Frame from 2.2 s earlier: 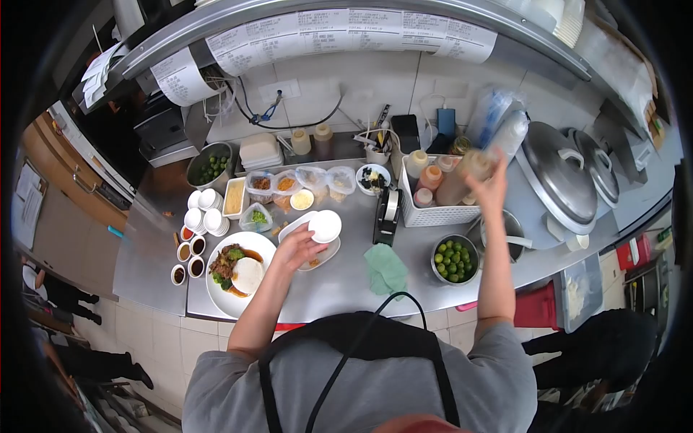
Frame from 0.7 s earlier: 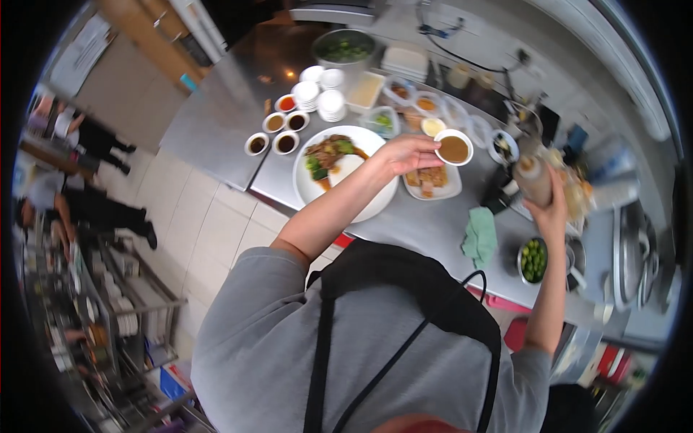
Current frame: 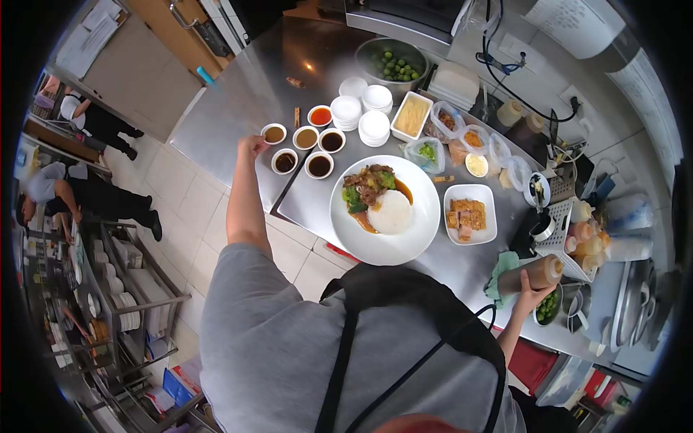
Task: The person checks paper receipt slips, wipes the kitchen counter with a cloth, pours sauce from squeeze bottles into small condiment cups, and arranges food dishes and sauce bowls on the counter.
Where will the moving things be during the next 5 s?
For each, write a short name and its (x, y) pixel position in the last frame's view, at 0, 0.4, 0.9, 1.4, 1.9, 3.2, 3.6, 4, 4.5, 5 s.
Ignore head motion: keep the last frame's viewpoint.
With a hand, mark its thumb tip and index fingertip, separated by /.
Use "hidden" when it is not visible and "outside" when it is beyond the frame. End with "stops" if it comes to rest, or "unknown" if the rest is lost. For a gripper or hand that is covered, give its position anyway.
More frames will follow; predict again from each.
squeeze bottle of brown sauce: (531, 275) (527, 271) (527, 271) (531, 277) (534, 283) (605, 266) (612, 265) (612, 255) (593, 257) (586, 251)
white condiment cup for brown sauce: hidden hidden hidden hidden (346, 111) (549, 245) (552, 245) (550, 241) (394, 145) (294, 100)
small brown packet: (297, 116) (298, 115) (319, 128) (344, 145) hidden hidden hidden hidden hidden (357, 151)
small brown wrapper: (295, 82) (295, 82) (297, 89) (339, 151) hidden hidden hidden hidden hidden hidden
left hand: (264, 133)/(263, 134) (299, 110)/(284, 107) (298, 90)/(293, 86) (343, 148)/(342, 142) (333, 103)/(330, 100) (548, 237)/(543, 234) (551, 236)/(547, 233) (542, 231)/(542, 228) (370, 142)/(370, 139) (283, 102)/(282, 101)

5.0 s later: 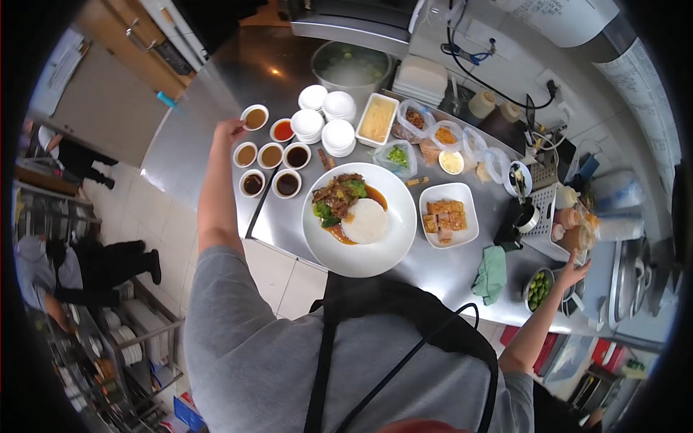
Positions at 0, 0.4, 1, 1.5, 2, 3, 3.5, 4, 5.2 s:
white condiment cup for yellow sauce: hidden hidden (309, 111) (347, 177) (448, 209) (449, 245) (460, 251) (475, 257) (477, 259)
squeeze bottle of yellow sauce: hidden hidden (596, 227) (586, 219) (640, 258) (501, 281) (522, 265) (542, 255) (601, 243)
left hand: (244, 121)/(243, 119) (253, 112)/(249, 118) (297, 105)/(295, 103) (330, 175)/(327, 175) (436, 207)/(434, 204) (438, 248)/(437, 233) (449, 250)/(446, 236) (467, 253)/(464, 242) (466, 259)/(467, 246)
right hand: (575, 250)/(589, 259) (575, 291)/(582, 294) (601, 230)/(605, 227) (581, 223)/(587, 220) (649, 262)/(661, 271) (490, 282)/(521, 273) (508, 269)/(517, 249) (527, 262)/(518, 252) (596, 245)/(617, 233)

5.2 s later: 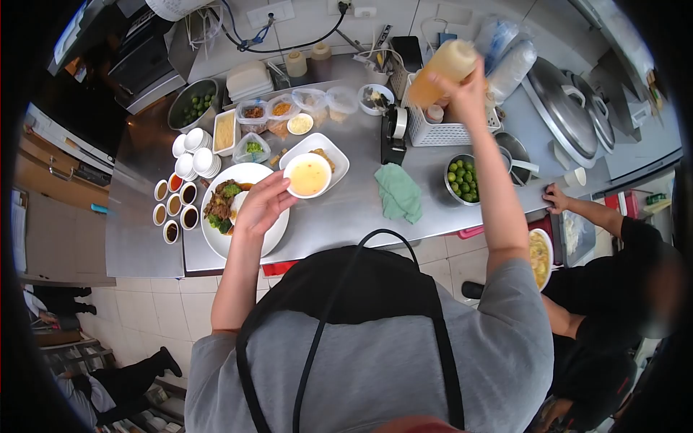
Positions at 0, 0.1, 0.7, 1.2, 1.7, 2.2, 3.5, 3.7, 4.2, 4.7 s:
white condiment cup for yellow sauce: (307, 175) (293, 177) (231, 170) (223, 168) (221, 169) (224, 167) (152, 239) stops
squeeze bottle of yellow sauce: (442, 73) (466, 52) (475, 79) hidden hidden hidden hidden hidden hidden hidden
green cloth: (398, 193) (398, 193) (398, 193) (398, 193) (398, 193) (398, 193) (398, 193) (381, 175) (391, 117) (338, 242)
left hand: (286, 181)/(294, 172) (273, 183)/(280, 173) (215, 180)/(220, 174) (208, 175)/(213, 171) (204, 177)/(209, 175) (208, 177)/(213, 172) (148, 246)/(150, 245) (153, 252)/(155, 252) (146, 252)/(146, 253) (197, 240)/(196, 239)
right hand: (432, 77)/(457, 52) (451, 56)/(475, 35) (471, 63)/(498, 57) (403, 51)/(411, 43) (253, 147)/(250, 145) (217, 153)/(216, 155) (368, 153)/(367, 148) (373, 166)/(372, 162) (391, 118)/(394, 111) (328, 233)/(321, 221)

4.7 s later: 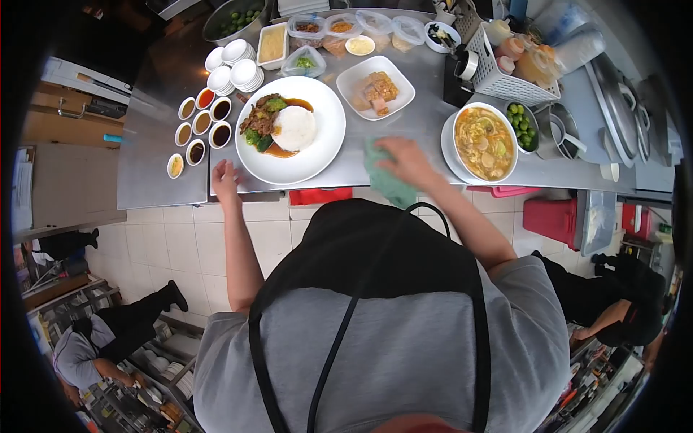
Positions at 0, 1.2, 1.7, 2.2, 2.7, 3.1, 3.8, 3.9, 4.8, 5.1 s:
green cloth: (390, 173) (412, 202) (499, 181) (475, 185) (479, 101) (482, 120) hidden hidden (459, 127) (468, 134)
white bowl of noodle soup on a plate: (484, 143) (484, 143) (487, 145) (474, 142) (460, 136) (458, 136) (428, 139) (425, 139) (417, 138) (415, 138)
square white dish of fried pork: (376, 89) (376, 89) (376, 89) (366, 77) stops
left hand: (228, 159)/(227, 159) (248, 145)/(233, 144) (442, 145)/(440, 143) (396, 111)/(396, 108) (414, 126)/(416, 125) (412, 124)/(415, 125) (383, 134)/(384, 131) (381, 135)/(381, 132) (373, 133)/(374, 132) (373, 132)/(374, 130)
right hand: (388, 161)/(383, 147) (421, 201)/(408, 197) (516, 175)/(513, 166) (499, 168)/(495, 161) (498, 113)/(497, 106) (495, 126)/(491, 119) (442, 92)/(436, 89) (431, 93)/(426, 91) (479, 101)/(496, 99) (477, 150)/(480, 134)

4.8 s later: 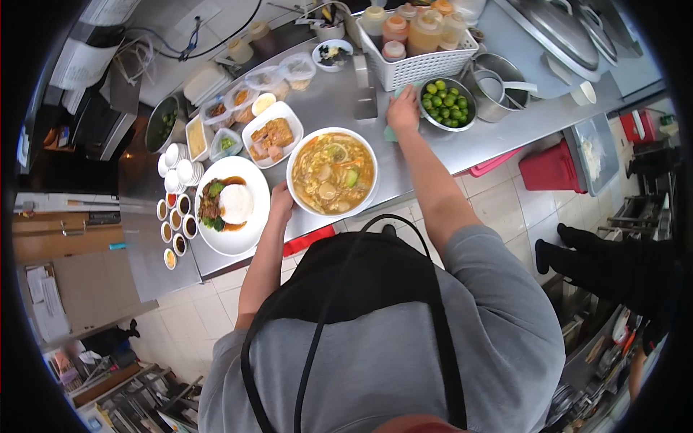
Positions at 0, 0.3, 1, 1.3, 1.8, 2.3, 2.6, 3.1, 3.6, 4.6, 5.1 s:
green cloth: (392, 132) (397, 138) (497, 136) (383, 195) (305, 198) (296, 193) stops
white bowl of noodle soup on a plate: (332, 172) (331, 173) (331, 164) (337, 151) (333, 146) stops
left hand: (297, 183)/(300, 180) (296, 183)/(298, 178) (301, 183)/(305, 181) (313, 183)/(317, 178) (286, 248)/(288, 242) (252, 308)/(250, 313) (261, 313)/(262, 317) (274, 314)/(274, 316) (251, 288)/(251, 287) (265, 314)/(266, 314) (274, 327)/(274, 327)
right hand: (391, 100)/(409, 88) (400, 154)/(396, 137) (487, 143)/(493, 129) (391, 210)/(377, 197) (312, 216)/(296, 204) (224, 155)/(228, 153) (225, 143)/(224, 143) (218, 142)/(220, 141) (271, 112)/(270, 104) (221, 104)/(221, 104) (215, 108)/(216, 107)

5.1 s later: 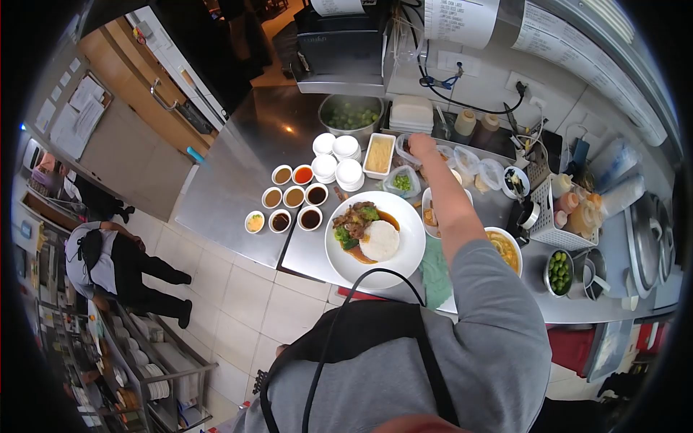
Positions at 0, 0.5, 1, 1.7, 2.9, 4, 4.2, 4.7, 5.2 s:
bunch of paper receipt slips: hidden hidden hidden outside outside (370, 157) (430, 192) (527, 190) (560, 232)
single paper receipt slip: hidden hidden hidden hidden hidden (384, 188) (412, 298) (584, 231) (661, 163)
left hand: (293, 345)/(292, 345) (299, 332)/(297, 332) (277, 308)/(275, 307) (298, 128)/(296, 120) outside (335, 163)/(360, 127) (390, 156)/(440, 165) (525, 198)/(510, 141) (553, 241)/(545, 183)
right hand: (413, 146)/(412, 145) (414, 146)/(413, 142) (481, 190)/(482, 183) (513, 266)/(511, 264) (399, 154)/(398, 133) (397, 180)/(427, 111) (438, 286)/(439, 238) (599, 221)/(594, 200) (663, 165)/(664, 157)

